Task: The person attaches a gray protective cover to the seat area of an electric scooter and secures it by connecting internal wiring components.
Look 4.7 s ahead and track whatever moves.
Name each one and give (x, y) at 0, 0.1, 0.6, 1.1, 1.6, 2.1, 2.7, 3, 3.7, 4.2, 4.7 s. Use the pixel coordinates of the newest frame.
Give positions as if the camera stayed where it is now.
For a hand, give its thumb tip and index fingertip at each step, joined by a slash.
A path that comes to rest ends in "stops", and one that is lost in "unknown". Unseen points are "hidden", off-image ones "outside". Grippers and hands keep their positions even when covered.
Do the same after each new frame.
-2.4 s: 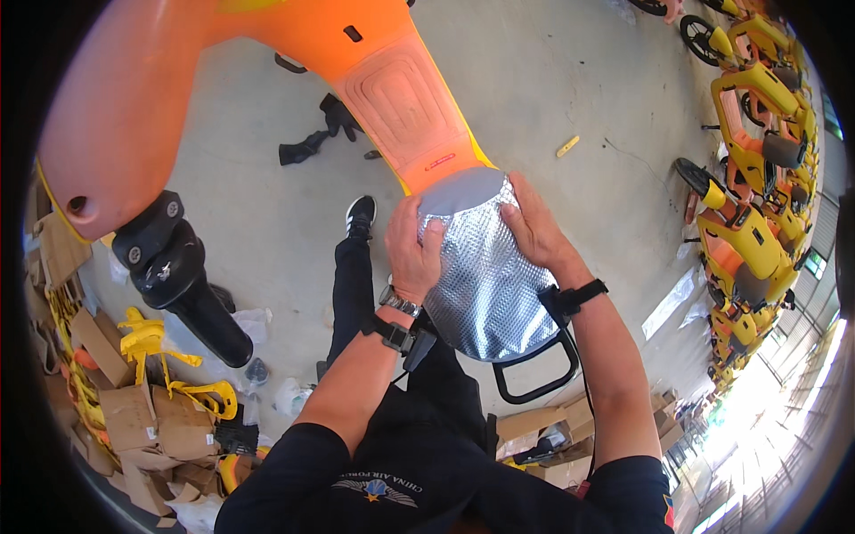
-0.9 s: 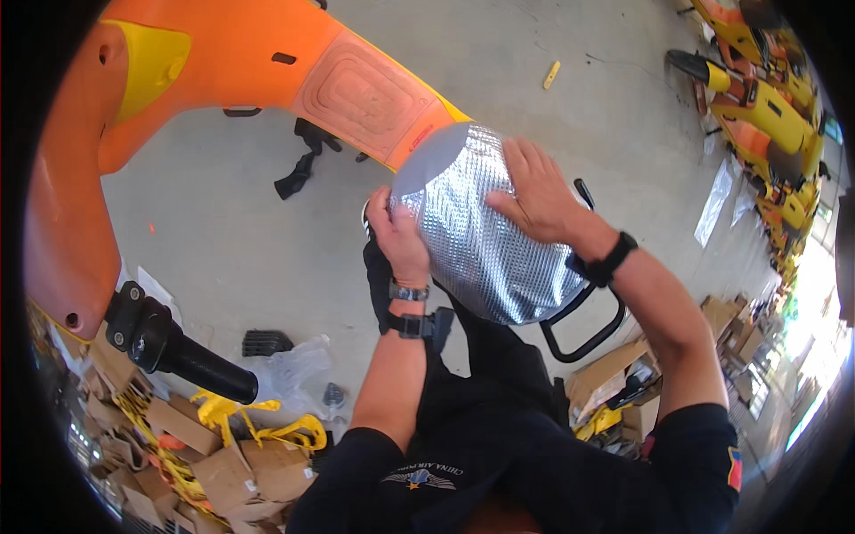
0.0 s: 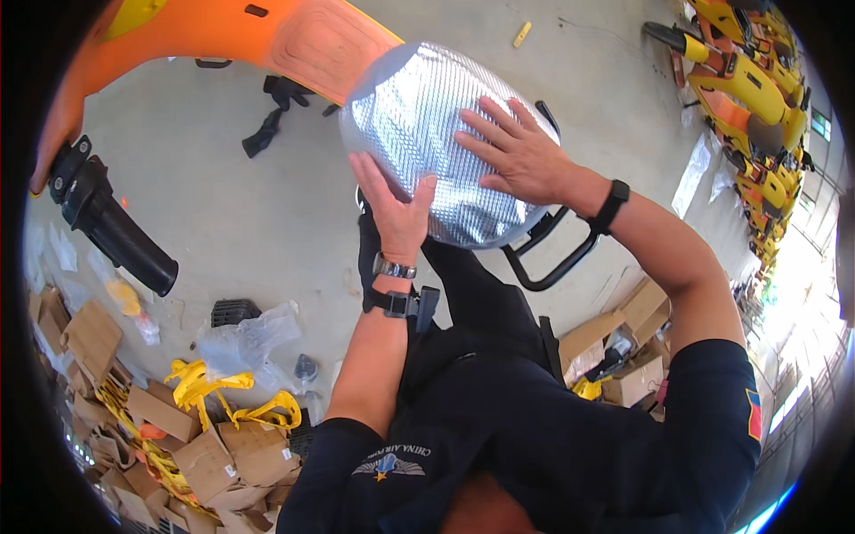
scooter seat with silver-gray cover: (448, 144) (447, 146) (447, 145) (389, 119) (323, 63) (287, 74) (267, 85) (279, 88) (273, 99) (269, 95) (261, 86)
black seat cover strap: hidden hidden hidden hidden hidden hidden hidden (400, 49) (429, 42) (426, 45) (412, 46)
left hand: (442, 190)/(367, 160) (474, 222)/(392, 184) (468, 217)/(404, 202) (340, 217)/(313, 184) (303, 156)/(266, 134) (272, 141)/(306, 161) (375, 89)/(369, 56) (404, 66)/(402, 33) (439, 61)/(427, 48) (413, 75)/(421, 69) (416, 86)/(408, 72)
right hand: (487, 187)/(460, 139) (497, 191)/(470, 144) (537, 174)/(534, 112) (537, 78)/(503, 26) (480, 143)/(481, 111) (413, 172)/(410, 142) (387, 47)/(413, 29) (428, 54)/(428, 50) (443, 50)/(445, 47) (443, 47)/(443, 44) (428, 37)/(430, 32)

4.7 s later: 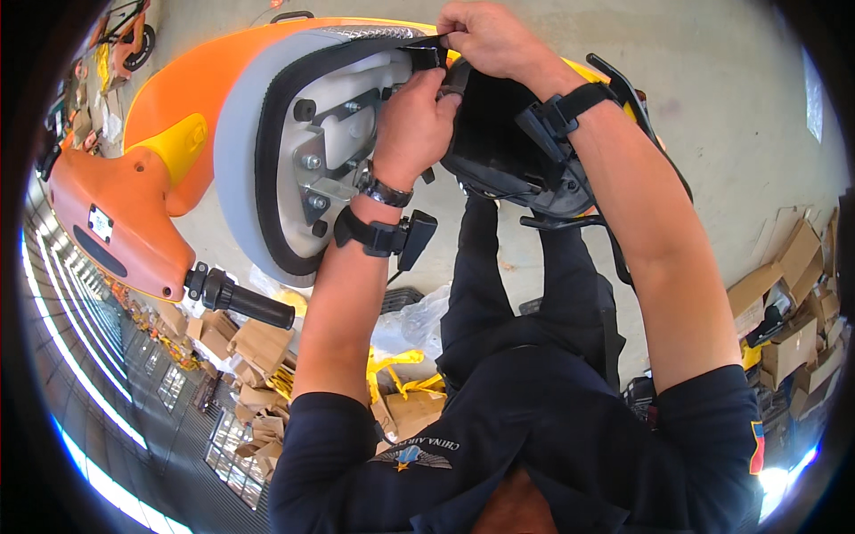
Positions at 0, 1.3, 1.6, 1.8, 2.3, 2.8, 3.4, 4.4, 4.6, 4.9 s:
scooter seat with silver-gray cover: (321, 154) (318, 144) (319, 148) (313, 144) (325, 140) (324, 135) (328, 134) (331, 133) (330, 133) (339, 133)
black seat cover strap: (434, 56) (438, 90) (440, 97) hidden hidden hidden hidden hidden hidden hidden
left hand: (456, 93)/(445, 81) (454, 136)/(451, 118) (471, 150)/(467, 134) (475, 184)/(474, 173) (345, 202)/(289, 166) (294, 105)/(290, 51) (297, 59)/(293, 47) (319, 62)/(315, 53) (326, 62)/(320, 52) (327, 55)/(323, 49)
right hand: (445, 39)/(445, 32) (437, 47)/(426, 41) (437, 42)/(432, 36) (434, 42)/(426, 37) (413, 65)/(406, 74) (387, 34)/(387, 38) (342, 58)/(338, 40) (371, 55)/(383, 26) (382, 40)/(399, 32) (382, 48)/(392, 31)

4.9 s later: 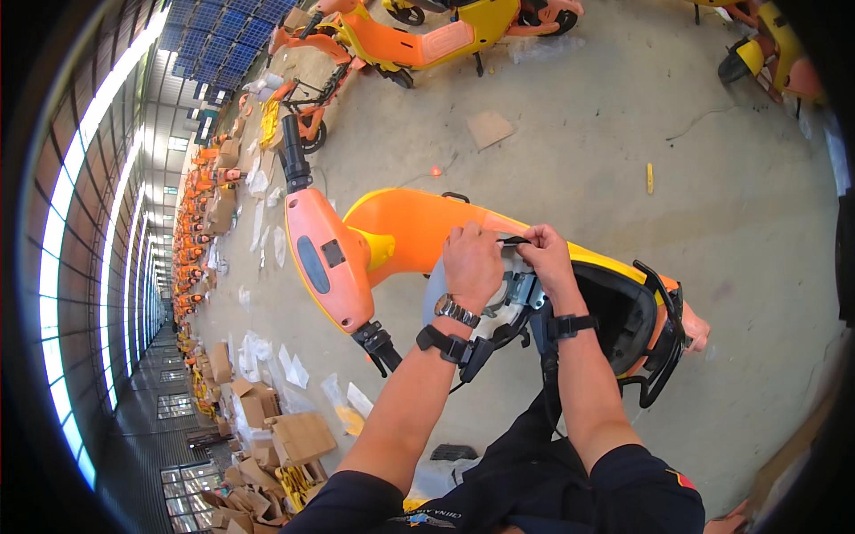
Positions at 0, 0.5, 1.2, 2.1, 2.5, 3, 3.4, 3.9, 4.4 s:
black seat cover strap: hidden hidden hidden hidden hidden (519, 242) (519, 251) (514, 258) (516, 277)
right hand: (523, 247)/(529, 238) (537, 239)/(549, 235) (523, 259)/(520, 255) (526, 250)/(530, 259) (537, 241)/(537, 243) (531, 247)/(531, 244) (524, 257)/(516, 257) (517, 275)/(510, 277) (517, 307)/(512, 325)

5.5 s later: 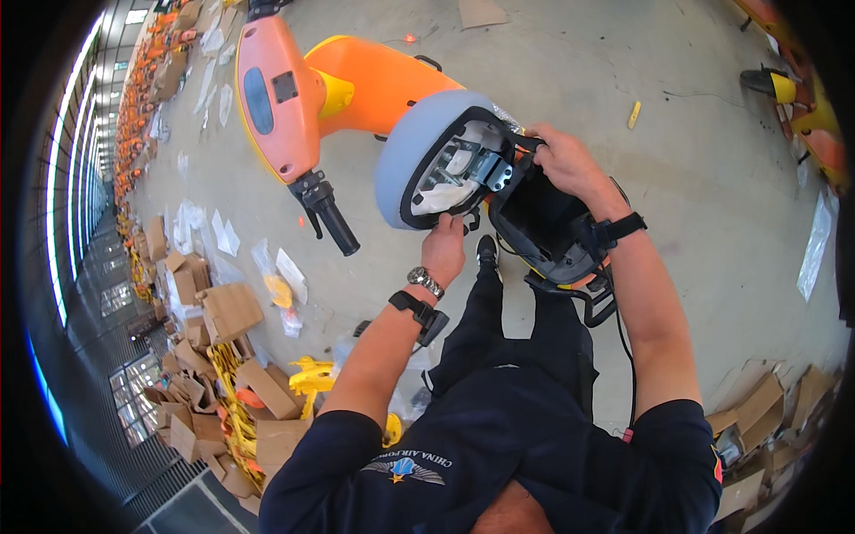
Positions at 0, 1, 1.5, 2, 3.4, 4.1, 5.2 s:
black seat cover strap: (524, 142) (484, 166) (486, 180) (483, 174) (486, 170) (488, 168) (482, 164)
left hand: (457, 242)/(458, 221) (467, 190)/(471, 193) (477, 190)/(479, 191) (478, 191)/(476, 202) (486, 189)/(485, 202) (480, 192)/(483, 200) (458, 230)/(479, 216)
right hand: (545, 151)/(531, 138) (477, 206)/(485, 205) (480, 230)/(482, 230) (486, 213)/(483, 202) (497, 188)/(486, 157) (494, 160)/(487, 155) (489, 201)/(475, 188)

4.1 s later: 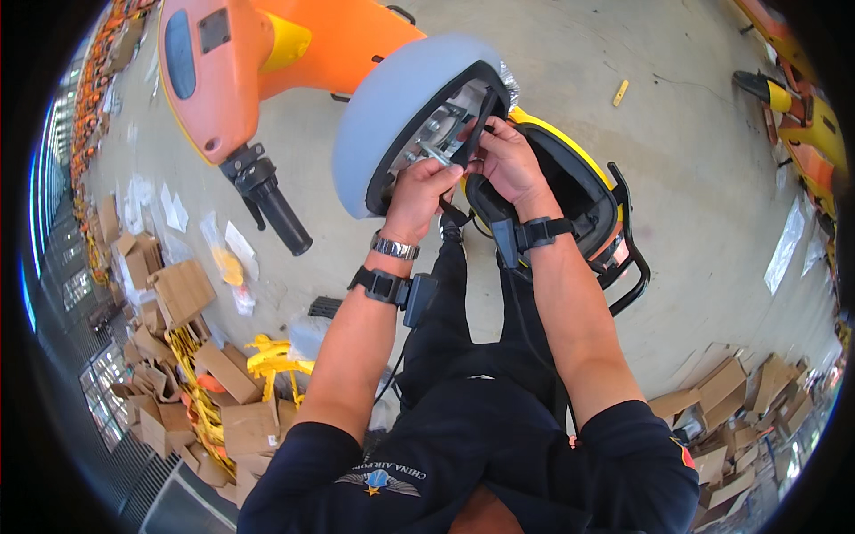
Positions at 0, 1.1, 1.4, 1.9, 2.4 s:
black seat cover strap: (472, 140) (465, 135) (471, 131) (463, 161) (462, 168)
left hand: (461, 169)/(464, 179) (431, 215)/(459, 199) (450, 203)/(457, 194) (446, 190)/(446, 173) (461, 196)/(462, 193)
right hand: (480, 130)/(471, 124) (472, 181)/(455, 164) (467, 182)/(474, 174) (458, 188)/(461, 188) (499, 129)/(514, 108)

